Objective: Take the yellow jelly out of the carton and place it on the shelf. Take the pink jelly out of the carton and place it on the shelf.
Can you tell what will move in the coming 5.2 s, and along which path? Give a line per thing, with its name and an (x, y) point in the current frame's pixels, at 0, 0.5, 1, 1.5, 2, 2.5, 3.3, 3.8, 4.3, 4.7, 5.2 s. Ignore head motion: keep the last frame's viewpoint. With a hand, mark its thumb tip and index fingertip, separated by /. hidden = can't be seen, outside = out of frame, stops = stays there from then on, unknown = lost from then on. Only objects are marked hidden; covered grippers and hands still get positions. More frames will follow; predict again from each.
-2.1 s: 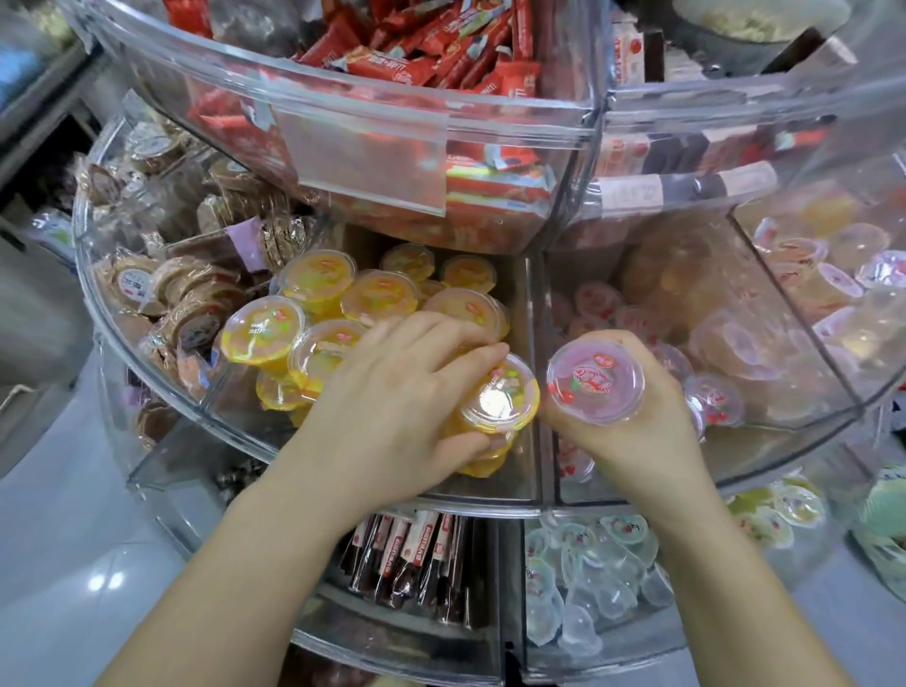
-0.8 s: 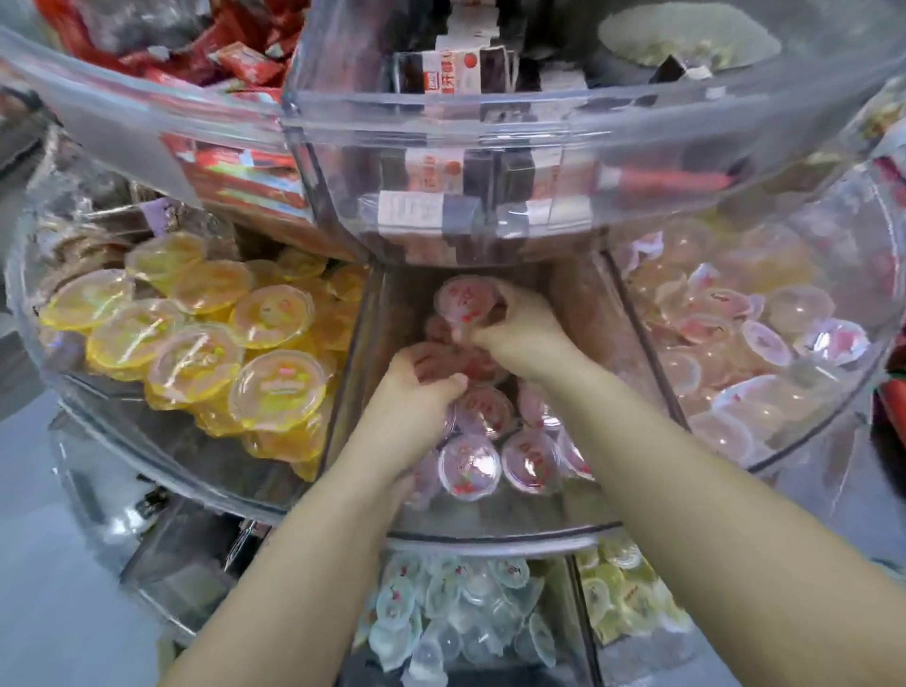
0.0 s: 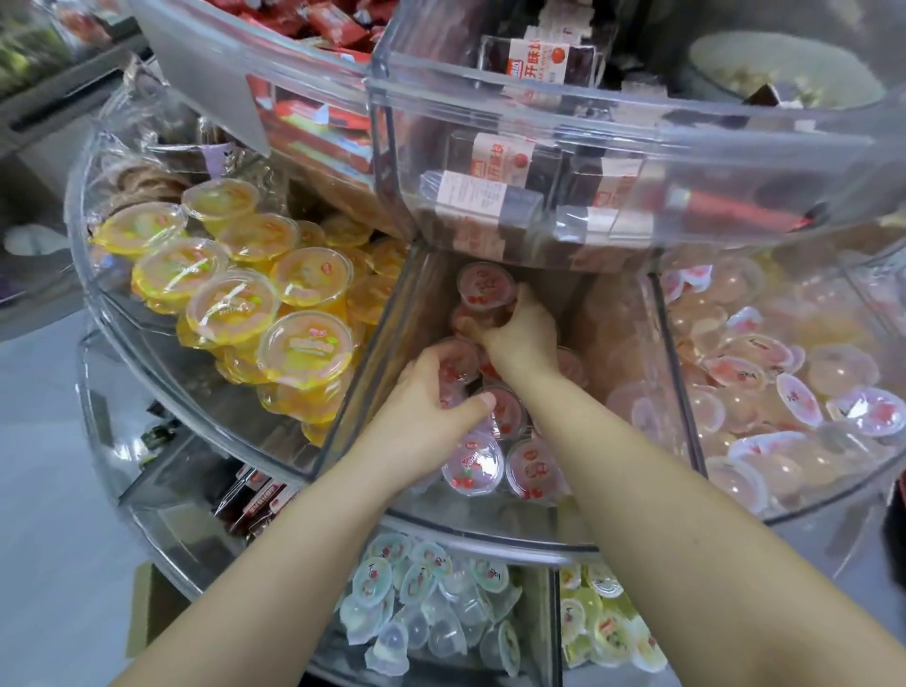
open cardboard carton: (153, 609) (153, 609) (153, 609) (228, 577) (217, 686) outside outside stops
pink jelly cup: hidden hidden hidden hidden hidden hidden hidden outside outside (515, 440) (474, 352)
pink jelly cup: hidden hidden hidden hidden hidden hidden hidden outside outside (650, 408) (551, 304)
left hand: (495, 392)/(466, 336) (219, 493)/(225, 438) (53, 681)/(58, 664) (159, 627)/(160, 618) outside outside outside outside outside (562, 457)/(542, 406) (499, 374)/(463, 325)
right hand: (453, 315)/(497, 298) (305, 371)/(330, 365) (157, 647)/(169, 626) (293, 586)/(302, 573) (290, 625)/(287, 621) (360, 663)/(356, 661) outside outside outside (561, 423)/(597, 359) (536, 330)/(557, 304)

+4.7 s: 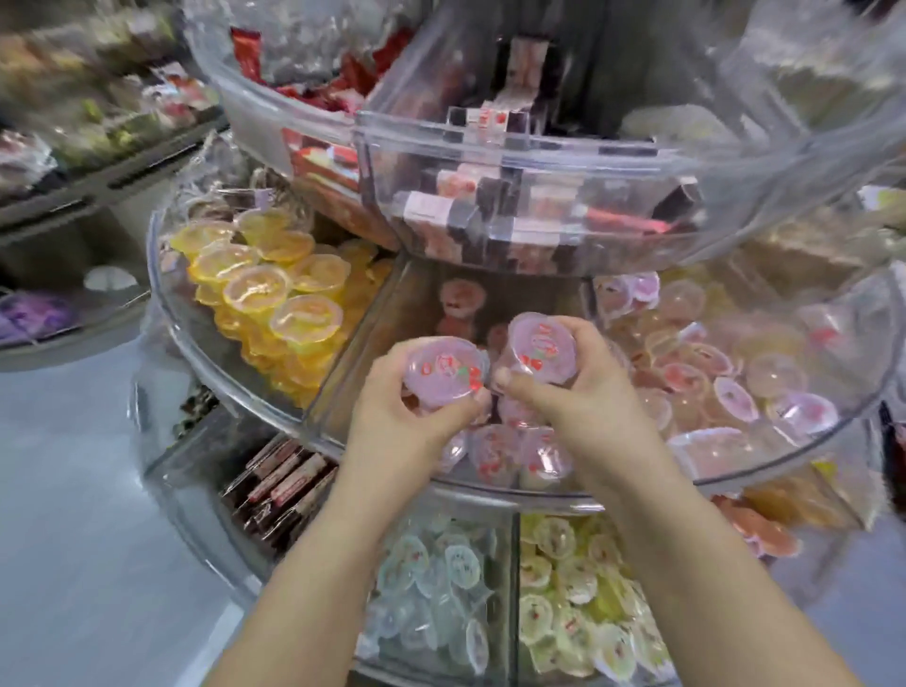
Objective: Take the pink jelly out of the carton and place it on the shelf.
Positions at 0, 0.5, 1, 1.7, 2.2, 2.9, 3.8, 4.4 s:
pink jelly cup: (444, 373) (449, 334) (444, 330) (441, 317) (434, 303) stops
pink jelly cup: (542, 348) (517, 313) (515, 305) stops
left hand: (491, 401)/(470, 354) (467, 364)/(441, 325) (456, 365)/(448, 340) (433, 399)/(438, 338) (432, 382)/(433, 318) outside outside outside
right hand: (490, 375)/(522, 328) (507, 336)/(529, 317) (501, 363)/(509, 347) (432, 359)/(456, 341) (459, 358)/(472, 345) outside outside/(300, 675) outside

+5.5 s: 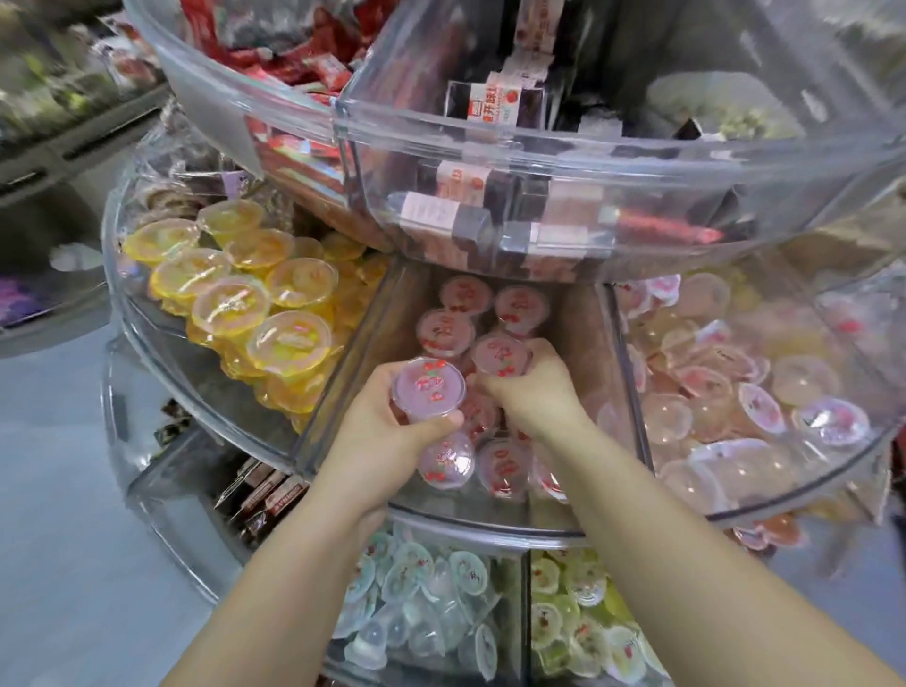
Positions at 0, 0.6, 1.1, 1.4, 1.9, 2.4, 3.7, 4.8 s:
pink jelly cup: (429, 388) (441, 385) (493, 396) (543, 371) (547, 352) (546, 354) hidden hidden
pink jelly cup: (500, 356) (494, 340) (493, 332) stops
left hand: (459, 416)/(439, 367) (470, 413)/(452, 360) (511, 431)/(502, 369) (480, 369)/(488, 336) (496, 366)/(530, 331) (496, 365)/(530, 318) outside outside
right hand: (463, 378)/(485, 355) (462, 363)/(491, 339) (479, 429)/(480, 375) (505, 385)/(532, 356) (527, 370)/(525, 362) (519, 393)/(517, 376) outside/(311, 683) outside

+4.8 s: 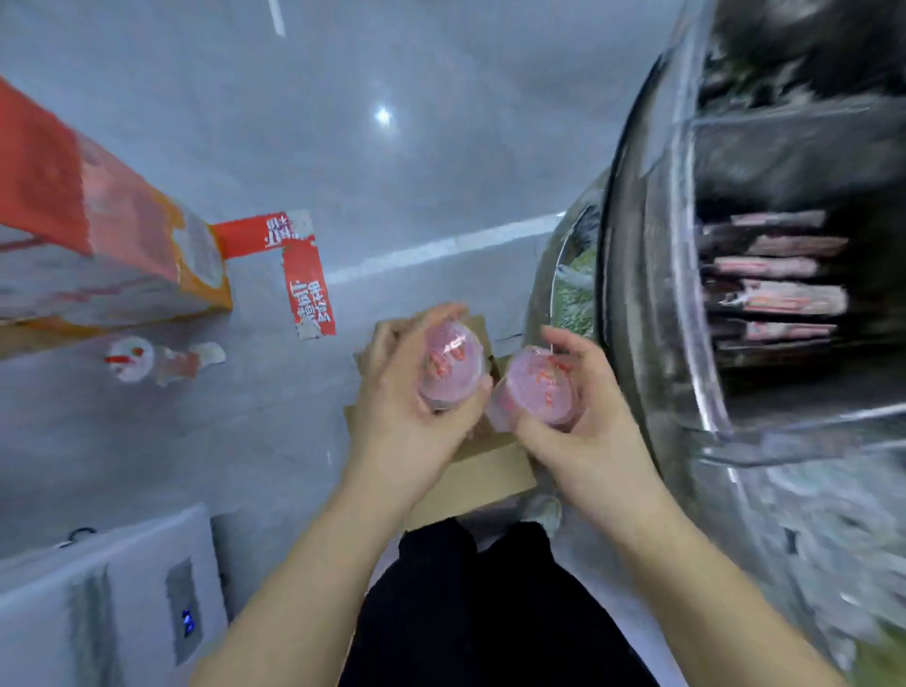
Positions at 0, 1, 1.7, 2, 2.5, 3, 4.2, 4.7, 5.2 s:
pink jelly cup: (449, 364) hidden outside outside outside outside hidden hidden hidden
pink jelly cup: (539, 388) hidden outside outside outside outside hidden hidden hidden
pink jelly cup: hidden hidden hidden hidden hidden hidden hidden (409, 438) (416, 414)
right hand: (499, 419)/(529, 335) outside outside outside outside outside (477, 446)/(474, 439) (473, 401)/(471, 385) (448, 410)/(454, 408)

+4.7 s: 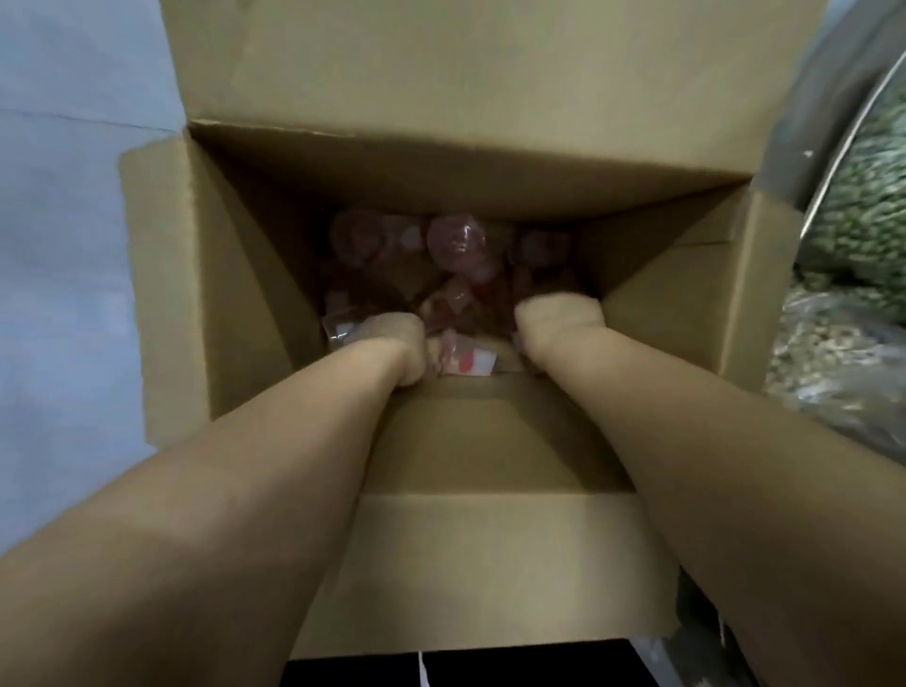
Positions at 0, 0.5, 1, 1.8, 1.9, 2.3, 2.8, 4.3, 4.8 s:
pink jelly cup: (347, 329) (339, 283) hidden hidden hidden hidden hidden hidden hidden
left hand: (424, 351)/(412, 338) (453, 394)/(315, 226) unknown
right hand: (519, 303)/(524, 265) (597, 345)/(583, 332) unknown

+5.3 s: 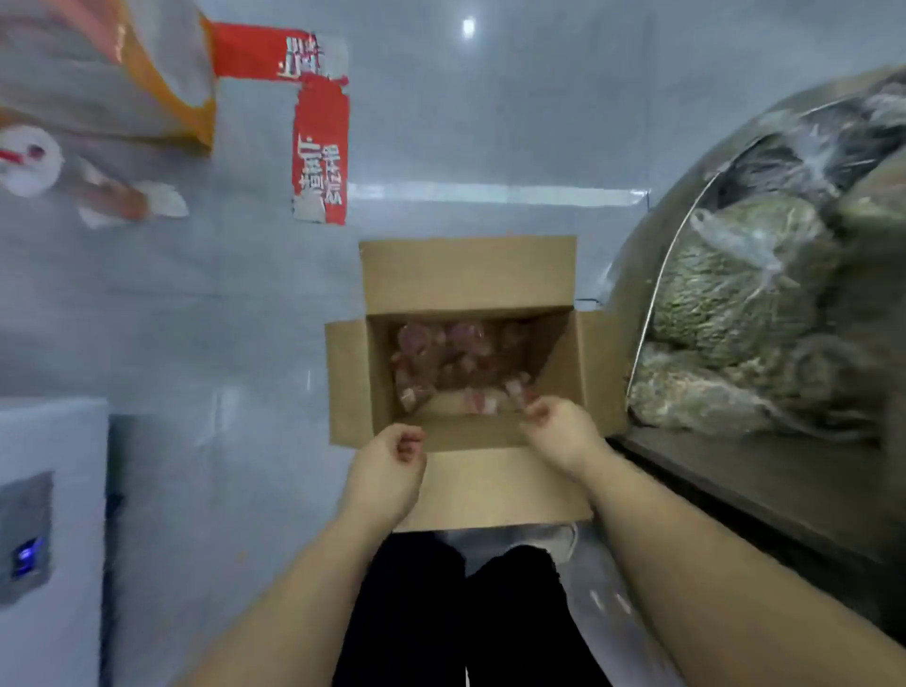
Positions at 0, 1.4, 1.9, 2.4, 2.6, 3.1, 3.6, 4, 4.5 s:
pink jelly cup: hidden (428, 411) (461, 413) hidden hidden hidden hidden hidden hidden
pink jelly cup: hidden (489, 379) (540, 403) hidden hidden hidden hidden hidden hidden
left hand: (416, 450)/(424, 437) (444, 416)/(436, 372) (494, 434)/(488, 381) unknown
right hand: (516, 424)/(516, 416) (476, 378)/(497, 379) (516, 438)/(526, 365) unknown

